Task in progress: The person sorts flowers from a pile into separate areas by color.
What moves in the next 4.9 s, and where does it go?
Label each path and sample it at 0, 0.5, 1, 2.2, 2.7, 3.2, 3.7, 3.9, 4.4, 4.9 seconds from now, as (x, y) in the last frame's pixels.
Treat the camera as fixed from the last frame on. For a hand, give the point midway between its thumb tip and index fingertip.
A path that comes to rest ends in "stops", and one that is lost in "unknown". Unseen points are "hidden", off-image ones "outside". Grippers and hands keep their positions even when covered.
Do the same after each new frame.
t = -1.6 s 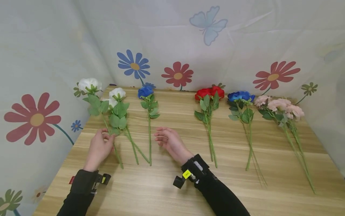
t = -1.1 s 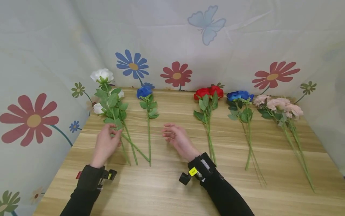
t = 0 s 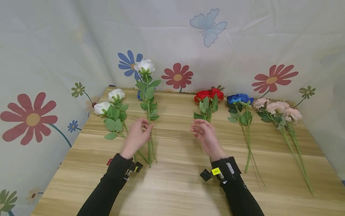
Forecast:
white rose: (148, 100) (165, 107) (173, 117) (180, 122) (177, 118) (172, 120) stops
left hand: (156, 125) (169, 128) (175, 136) (180, 140) (178, 136) (172, 138) (171, 137) (172, 137) (171, 136) (170, 134)
right hand: (198, 121) (201, 122) (202, 122) (201, 122) (200, 123) (200, 123) (201, 124) (206, 126) (211, 136) (208, 138)

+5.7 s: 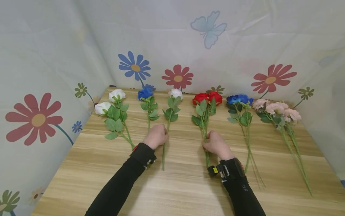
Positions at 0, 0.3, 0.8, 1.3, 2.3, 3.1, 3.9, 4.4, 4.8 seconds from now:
white rose: (117, 127) (117, 127) (117, 127) (117, 127) (117, 127) (116, 126) (115, 121) (122, 111) (140, 105)
left hand: (169, 134) (168, 130) (156, 128) (143, 133) (136, 147) (134, 146) (129, 131) (134, 127) (148, 127)
right hand: (207, 140) (206, 132) (193, 124) (178, 125) (170, 130) (170, 132) (173, 131) (182, 128) (192, 126)

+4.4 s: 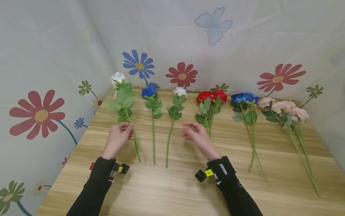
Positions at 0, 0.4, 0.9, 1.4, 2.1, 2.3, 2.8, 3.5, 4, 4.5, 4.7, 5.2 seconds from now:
white rose: (174, 117) (174, 117) (174, 117) (174, 117) (174, 117) (174, 117) (174, 117) (174, 117) (174, 117) (174, 117) (178, 118) (167, 117)
white rose: (126, 109) (143, 103) (164, 109) (171, 117) (168, 120) (170, 118) (168, 119) (166, 120) (168, 118) (181, 113) (182, 114) (175, 118)
left hand: (138, 125) (152, 125) (168, 131) (175, 135) (174, 141) (173, 140) (175, 137) (158, 138) (154, 139) (166, 138) (174, 141) (168, 142)
right hand: (186, 126) (195, 124) (197, 125) (197, 127) (197, 127) (197, 127) (196, 128) (175, 147) (175, 146) (178, 141) (179, 141) (175, 147)

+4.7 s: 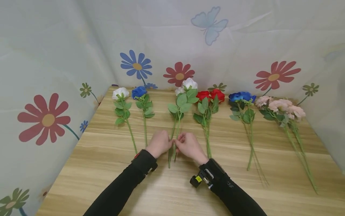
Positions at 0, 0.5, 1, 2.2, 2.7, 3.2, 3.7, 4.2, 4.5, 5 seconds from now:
white rose: (176, 118) (165, 117) stops
white rose: (181, 114) (173, 118) stops
blue rose: (144, 116) (144, 116) (144, 116) (144, 116) (144, 116) (144, 116) (145, 115) (145, 115) (145, 115) (148, 105)
left hand: (172, 141) (167, 142) (167, 138) (143, 129) (147, 138) (148, 143) (149, 139) (152, 139) (152, 137) (155, 134)
right hand: (178, 141) (174, 147) (172, 146) (172, 128) (170, 129) (171, 129) (173, 129) (175, 129) (176, 129) (180, 128)

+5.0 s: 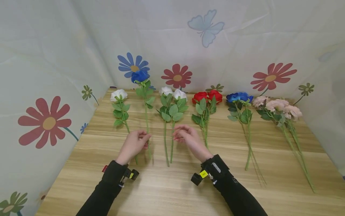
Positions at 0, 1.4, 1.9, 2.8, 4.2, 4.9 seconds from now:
blue rose: (146, 107) (192, 100) (195, 103) (217, 113) (250, 126) (250, 126)
left hand: (154, 135) (190, 139) (194, 142) (171, 127) (164, 128) (164, 128)
right hand: (179, 129) (193, 121) (194, 119) (217, 126) (252, 137) (251, 136)

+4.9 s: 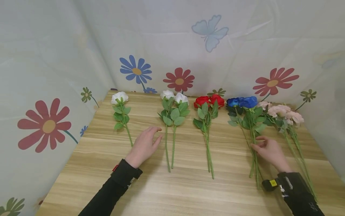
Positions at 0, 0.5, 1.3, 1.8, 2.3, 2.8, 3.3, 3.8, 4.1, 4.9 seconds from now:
left hand: (165, 132) (165, 133) (160, 133) (149, 132) (136, 135) (135, 139) (135, 139) (134, 139) (135, 139) (137, 135)
right hand: (254, 141) (253, 139) (251, 136) (228, 129) (204, 127) (196, 129) (193, 131) stops

